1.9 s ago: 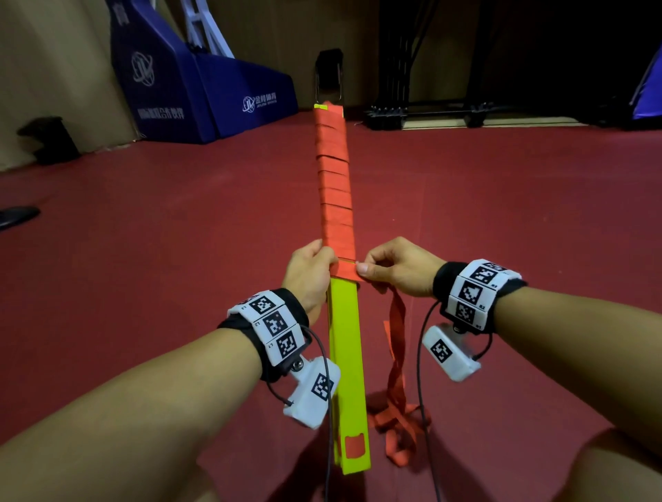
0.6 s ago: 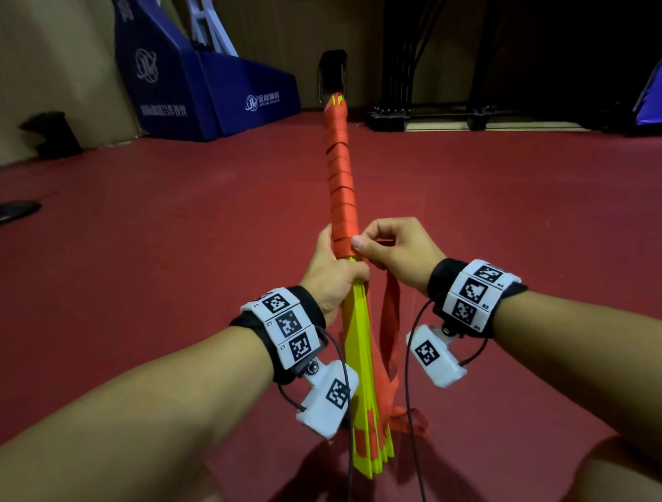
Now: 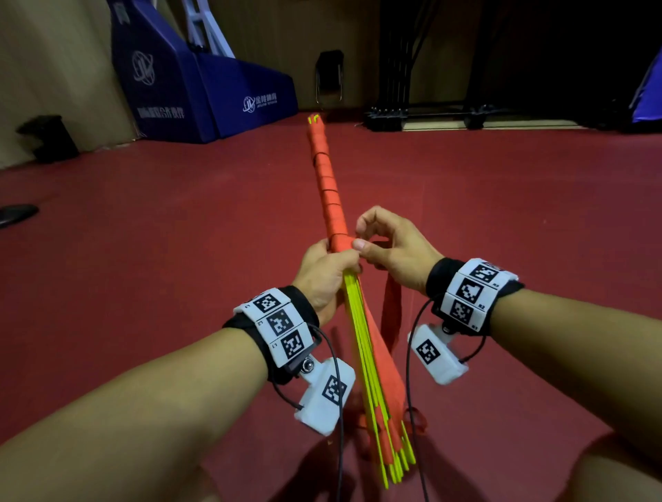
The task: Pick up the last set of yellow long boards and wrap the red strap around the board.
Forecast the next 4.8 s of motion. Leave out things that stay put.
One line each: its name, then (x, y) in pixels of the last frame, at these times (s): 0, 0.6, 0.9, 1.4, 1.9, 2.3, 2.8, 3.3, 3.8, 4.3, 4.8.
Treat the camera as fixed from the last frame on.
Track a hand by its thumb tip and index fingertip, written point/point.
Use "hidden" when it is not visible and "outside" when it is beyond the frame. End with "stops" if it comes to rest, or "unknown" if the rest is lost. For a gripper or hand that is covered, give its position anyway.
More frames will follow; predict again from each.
bundle of long yellow boards: (345, 257) (362, 273) (348, 248) (356, 253) (349, 251) (353, 253) (361, 248) (350, 263) (349, 268) (348, 266) (346, 272)
red strap: (392, 316) (382, 372) (381, 356) (379, 353) (391, 347) (396, 347) (405, 347) (409, 346) (408, 347) (410, 340) (407, 345)
left hand: (360, 269)/(361, 249) (345, 251)/(360, 269) (323, 227)/(366, 243) (363, 254)/(356, 269) (360, 251)/(353, 255) (360, 256)/(352, 256) (355, 236)/(367, 261) (369, 276)/(360, 273) (360, 278)/(350, 265) (362, 279)/(349, 264) (359, 277)/(341, 264)
right hand: (354, 243)/(360, 236) (344, 276)/(340, 258) (343, 252)/(334, 254) (357, 237)/(375, 259) (366, 258)/(348, 254) (378, 257)/(363, 268) (347, 252)/(359, 269) (356, 251)/(366, 269) (369, 253)/(377, 269) (398, 266)/(383, 276) (337, 249)/(378, 270)

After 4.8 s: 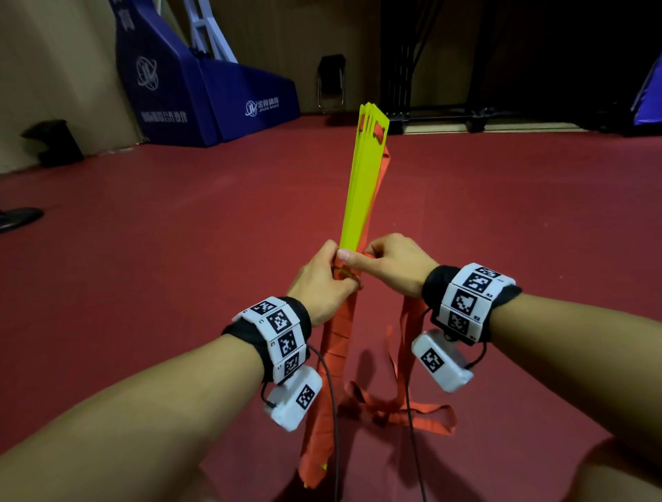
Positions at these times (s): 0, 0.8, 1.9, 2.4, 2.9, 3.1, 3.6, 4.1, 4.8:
bundle of long yellow boards: (346, 274) (355, 279) (347, 282) (345, 276) (348, 278) (347, 278) (345, 285) (339, 295) (344, 294)
red strap: (408, 347) (409, 347) (397, 346) (388, 348) (398, 347) (393, 347) (391, 342) (393, 335) (391, 335)
left hand: (359, 280)/(341, 267) (373, 297)/(359, 267) (368, 288)/(353, 275) (367, 291)/(349, 272) (340, 253)/(358, 266) (344, 255)/(357, 269) (364, 257)/(363, 263) (353, 254)/(348, 255) (338, 253)/(350, 253)
right hand: (337, 251)/(378, 273) (352, 260)/(384, 281) (353, 255)/(368, 267) (356, 254)/(368, 268) (357, 256)/(369, 266) (357, 256)/(366, 272) (367, 262)/(367, 271) (363, 256)/(365, 263) (354, 248)/(362, 263)

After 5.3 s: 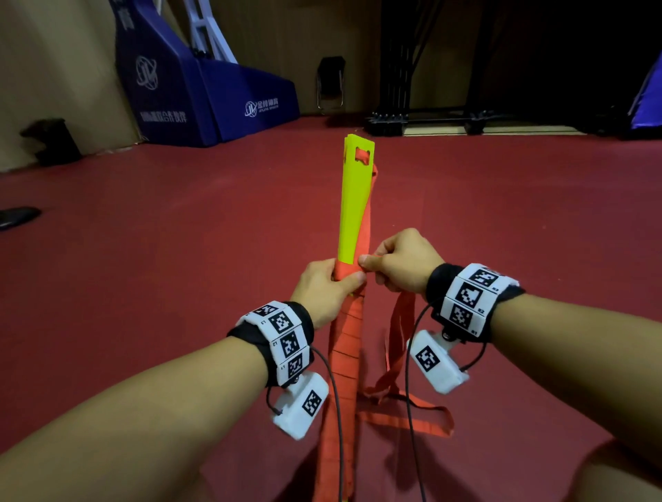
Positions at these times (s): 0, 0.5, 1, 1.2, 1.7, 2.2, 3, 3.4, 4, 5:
bundle of long yellow boards: (350, 305) (356, 293) (350, 294) (347, 307) (350, 311) (358, 315) (356, 324) (350, 320) (356, 322) (349, 321)
red strap: (398, 342) (391, 339) (401, 342) (401, 343) (398, 352) (396, 357) (401, 356) (397, 355) (399, 359) (403, 334)
left hand: (365, 273)/(362, 280) (367, 263)/(373, 246) (370, 281)/(357, 266) (371, 290)/(353, 274) (370, 299)/(359, 275) (361, 294)/(350, 273) (371, 292)/(360, 286) (368, 295)/(363, 275) (367, 296)/(361, 288) (364, 287)/(358, 279)
right hand: (357, 257)/(374, 273) (353, 242)/(375, 271) (355, 259)/(375, 277) (356, 265)/(385, 285) (348, 252)/(377, 281) (351, 266)/(368, 280) (358, 272)/(380, 286) (332, 260)/(374, 283) (343, 265)/(371, 286) (335, 260)/(361, 280)

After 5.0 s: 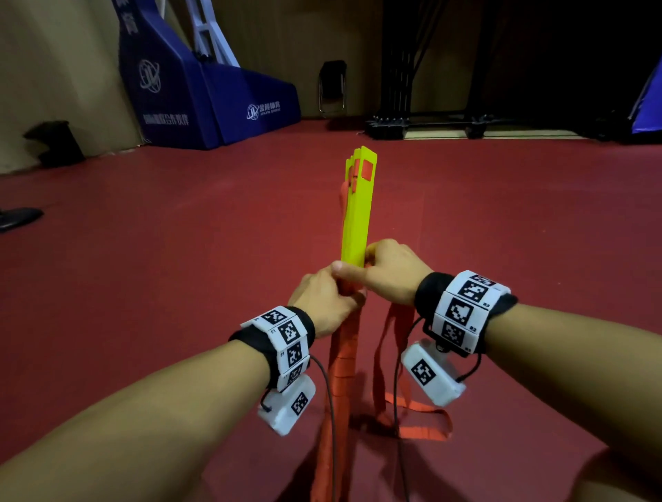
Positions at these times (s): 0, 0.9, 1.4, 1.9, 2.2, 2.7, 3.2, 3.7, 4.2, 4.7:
bundle of long yellow boards: (346, 323) (341, 315) (339, 318) (343, 309) (342, 313) (340, 305) (337, 305) (333, 308) (332, 310) (339, 324)
red strap: (400, 336) (445, 400) (412, 337) (412, 319) (421, 313) (419, 343) (415, 321) (401, 341) (415, 319) (415, 320)
left hand: (361, 290)/(356, 281) (371, 292)/(359, 275) (365, 294)/(356, 272) (365, 296)/(360, 282) (372, 297)/(356, 282) (371, 306)/(354, 288) (364, 292)/(348, 274) (359, 276)/(355, 274) (368, 289)/(341, 271) (373, 297)/(355, 283)
right hand: (333, 262)/(359, 282) (352, 256)/(372, 273) (357, 259)/(373, 276) (348, 243)/(368, 268) (360, 245)/(373, 267) (356, 258)/(381, 273) (343, 244)/(381, 270) (354, 254)/(376, 276) (351, 248)/(373, 264) (354, 243)/(380, 265)

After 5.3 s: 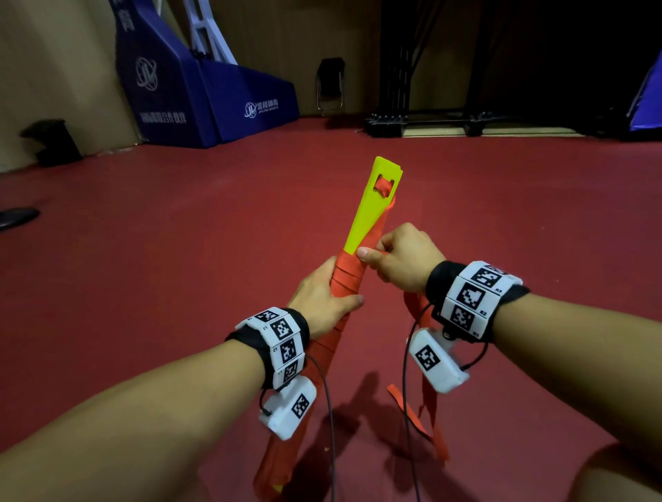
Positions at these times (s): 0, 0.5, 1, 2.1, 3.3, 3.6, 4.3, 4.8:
bundle of long yellow boards: (330, 323) (328, 308) (328, 308) (340, 325) (358, 319) (356, 314) (364, 319) (362, 298)
red strap: (422, 319) (399, 345) (401, 335) (408, 351) (411, 350) (412, 350) (419, 353) (411, 341)
left hand: (363, 296)/(354, 271) (354, 286)/(346, 265) (353, 258)/(356, 266) (384, 299)/(366, 288) (374, 297)/(374, 274) (385, 285)/(370, 260) (384, 291)/(375, 251) (380, 286)/(360, 262)
right hand: (356, 246)/(381, 270) (347, 241)/(373, 267) (353, 242)/(369, 271) (357, 259)/(385, 284) (370, 250)/(387, 271) (369, 239)/(391, 263) (372, 245)/(396, 264) (361, 228)/(385, 253)

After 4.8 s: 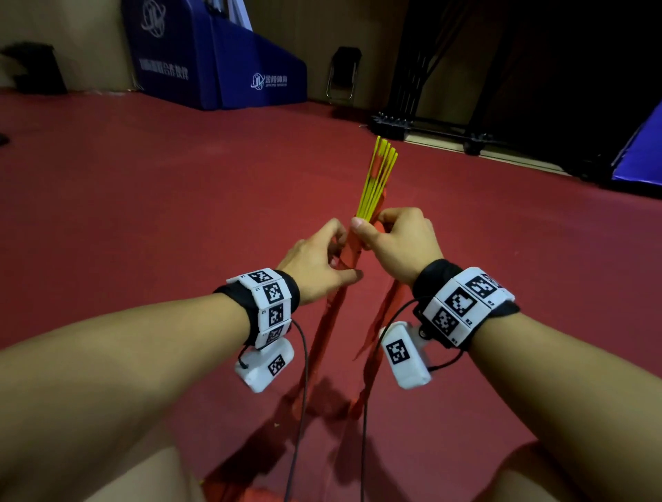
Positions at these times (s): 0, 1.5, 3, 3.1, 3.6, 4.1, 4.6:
bundle of long yellow boards: (340, 282) (344, 301) (331, 313) (330, 313) (338, 301) (332, 291) (340, 306)
red strap: (379, 329) (397, 311) (399, 310) (398, 310) (389, 315) (388, 309) (368, 335)
left hand: (359, 273)/(344, 247) (363, 266)/(353, 240) (362, 262)/(353, 234) (360, 262)/(361, 236) (347, 247)/(352, 232) (357, 251)/(350, 229) (363, 262)/(352, 233)
right hand: (352, 214)/(369, 243) (352, 214)/(374, 234) (338, 220)/(380, 249) (346, 221)/(374, 251) (355, 224)/(367, 243) (344, 228)/(361, 239) (342, 222)/(359, 236)

